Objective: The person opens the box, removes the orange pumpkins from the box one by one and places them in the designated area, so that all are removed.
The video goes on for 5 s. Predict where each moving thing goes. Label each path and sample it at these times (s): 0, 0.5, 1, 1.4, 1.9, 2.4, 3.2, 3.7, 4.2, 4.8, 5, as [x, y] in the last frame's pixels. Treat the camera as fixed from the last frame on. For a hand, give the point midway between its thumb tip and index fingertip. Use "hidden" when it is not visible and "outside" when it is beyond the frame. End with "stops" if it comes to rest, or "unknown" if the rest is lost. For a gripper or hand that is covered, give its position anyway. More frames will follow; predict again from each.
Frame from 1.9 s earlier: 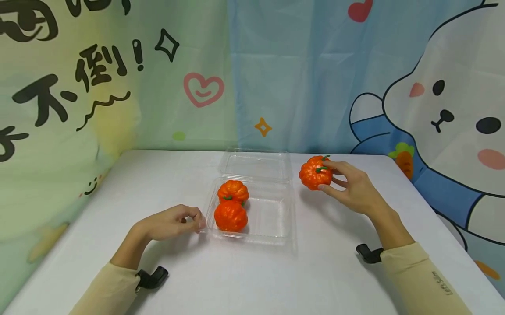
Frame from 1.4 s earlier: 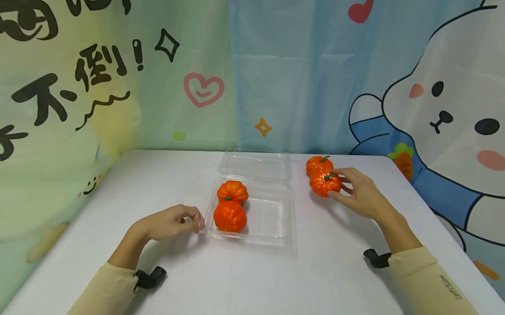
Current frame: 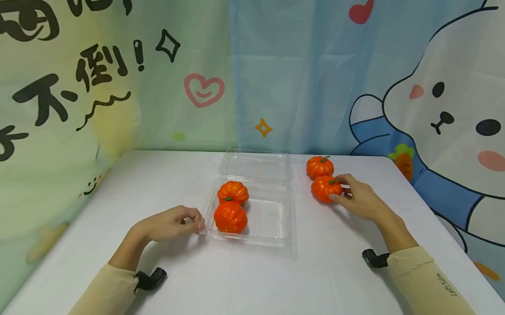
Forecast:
right hand: [336, 186] [331, 182] [319, 179] [307, 178] [290, 180] [275, 182] [252, 189] [248, 192] stops

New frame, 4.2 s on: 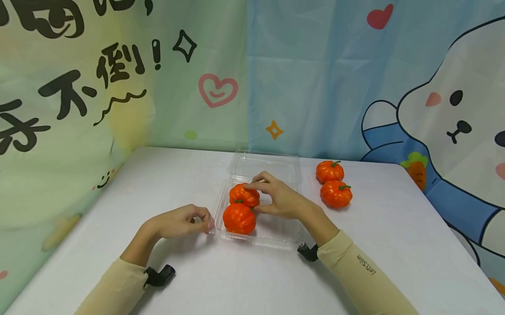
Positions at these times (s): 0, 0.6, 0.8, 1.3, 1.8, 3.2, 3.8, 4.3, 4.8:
small orange pumpkin: [244, 195] [247, 195] [241, 196] [241, 196] [242, 192] [282, 176] [296, 176] [308, 182] [324, 188]
right hand: [256, 198] [255, 196] [255, 195] [252, 195] [250, 191] [289, 178] [306, 179] [318, 183] [333, 187]

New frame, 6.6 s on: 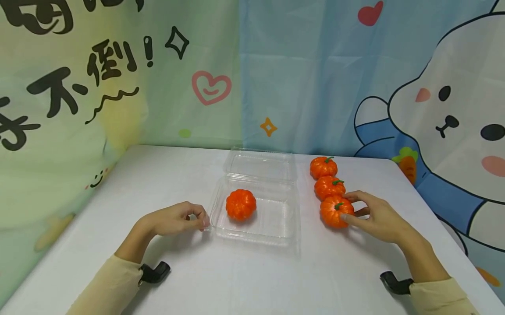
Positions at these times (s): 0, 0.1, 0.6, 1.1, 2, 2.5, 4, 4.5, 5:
right hand: [345, 206] [345, 206] [347, 208] [347, 199] [306, 186] [292, 187] [265, 198] [258, 201] [255, 203]

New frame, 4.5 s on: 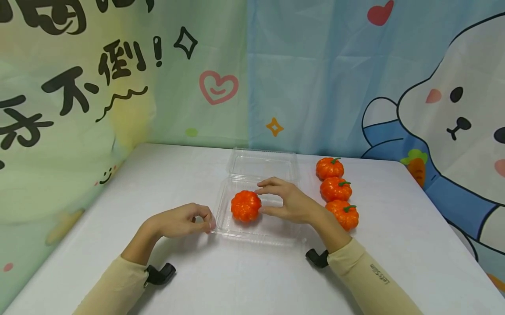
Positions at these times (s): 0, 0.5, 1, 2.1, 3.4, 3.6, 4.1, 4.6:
small orange pumpkin: [246, 207] [244, 207] [238, 210] [234, 214] [247, 207] [251, 207] [260, 202] [280, 203]
right hand: [264, 201] [261, 203] [253, 208] [237, 213] [250, 206] [254, 206] [265, 203] [282, 204]

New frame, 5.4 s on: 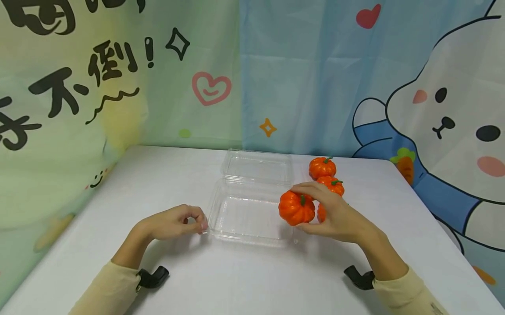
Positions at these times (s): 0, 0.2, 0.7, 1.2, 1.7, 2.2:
small orange pumpkin: [297, 207] [304, 209] [324, 218] [330, 226] [339, 239] [344, 244]
right hand: [300, 208] [307, 210] [324, 219] [331, 225] [338, 237] [345, 241]

